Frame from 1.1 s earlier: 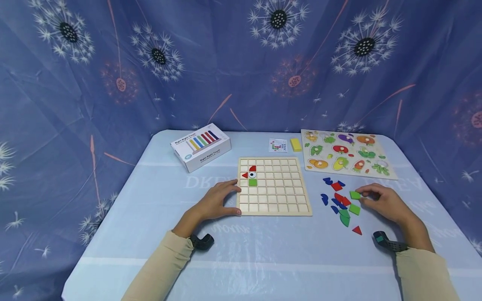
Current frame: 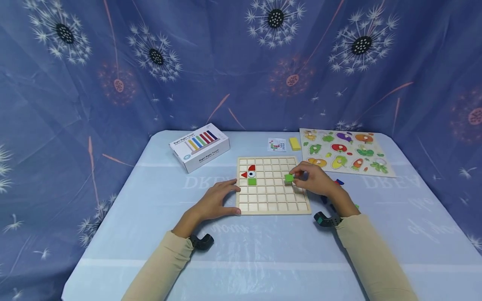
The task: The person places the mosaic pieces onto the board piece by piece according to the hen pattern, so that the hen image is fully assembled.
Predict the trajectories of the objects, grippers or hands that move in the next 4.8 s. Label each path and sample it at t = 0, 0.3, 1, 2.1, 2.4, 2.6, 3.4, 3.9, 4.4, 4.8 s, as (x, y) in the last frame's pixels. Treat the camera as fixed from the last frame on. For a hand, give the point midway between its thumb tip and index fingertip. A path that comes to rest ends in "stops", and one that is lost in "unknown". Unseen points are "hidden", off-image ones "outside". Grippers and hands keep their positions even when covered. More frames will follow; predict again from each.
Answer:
light green square tile: (289, 178) (266, 181) (254, 189) stops
right hand: (293, 180) (271, 182) (258, 192) (257, 193) (256, 192) (256, 192) (270, 191) (326, 204) (349, 217) (352, 217)

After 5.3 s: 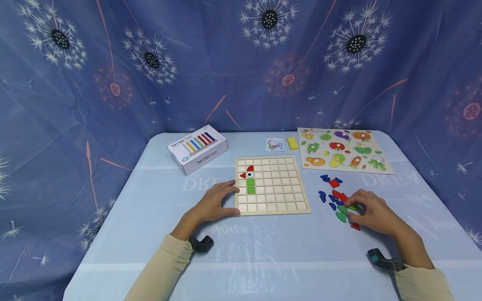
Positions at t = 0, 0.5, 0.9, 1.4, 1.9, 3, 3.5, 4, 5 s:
dark green quarter-circle tile: (343, 210) (340, 204) (316, 187) (278, 180) (258, 194) (252, 198) stops
right hand: (349, 215) (345, 209) (322, 193) (283, 183) (262, 197) (255, 201) (255, 201) (258, 197) (361, 196)

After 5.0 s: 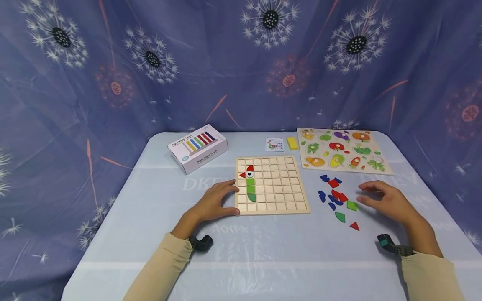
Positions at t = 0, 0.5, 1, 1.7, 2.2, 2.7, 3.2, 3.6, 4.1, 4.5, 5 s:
light green square tile: (352, 206) (352, 204) (352, 201) (347, 196) (330, 189) (295, 181) (267, 190) (261, 197) stops
right hand: (360, 196) (358, 209) (359, 205) (353, 200) (335, 192) (299, 184) (271, 192) (264, 200) stops

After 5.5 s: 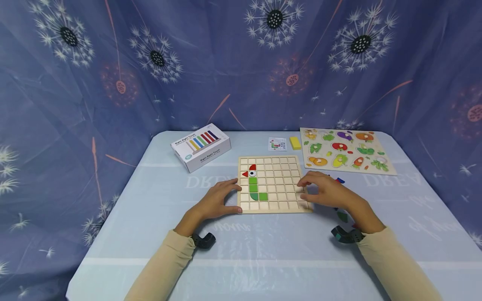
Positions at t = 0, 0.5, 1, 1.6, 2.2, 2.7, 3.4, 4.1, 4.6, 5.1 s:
dark green quarter-circle tile: (343, 217) (343, 215) (342, 213) (341, 212) (341, 212) (339, 207) (307, 194) (273, 196) stops
right hand: (301, 194) (341, 220) (343, 218) (342, 217) (342, 216) (340, 212) (308, 197) (273, 200) stops

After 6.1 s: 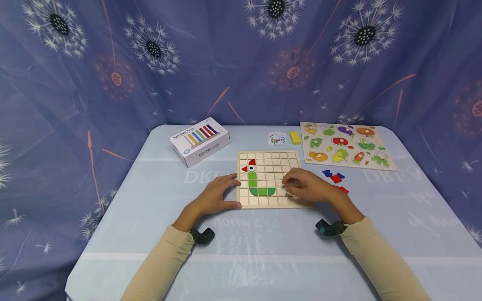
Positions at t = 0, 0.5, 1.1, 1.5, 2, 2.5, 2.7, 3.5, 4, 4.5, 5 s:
red triangle tile: (357, 222) (357, 222) (357, 222) (357, 222) (357, 222) (356, 220) (356, 221) (342, 211) (311, 193) (277, 192) (263, 201)
right hand: (286, 189) (344, 192) (349, 196) (349, 195) (351, 200) (359, 223) (360, 224) (345, 216) (315, 198) (279, 196) (264, 205)

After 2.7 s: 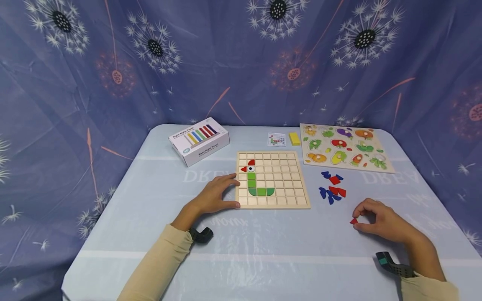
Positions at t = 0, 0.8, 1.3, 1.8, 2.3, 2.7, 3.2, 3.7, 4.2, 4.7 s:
red triangle tile: (354, 222) (340, 212) (310, 194) (276, 193) (262, 202) stops
right hand: (358, 225) (343, 217) (314, 199) (278, 196) (263, 205) (262, 205) (263, 205) (263, 206) (301, 193) (346, 197)

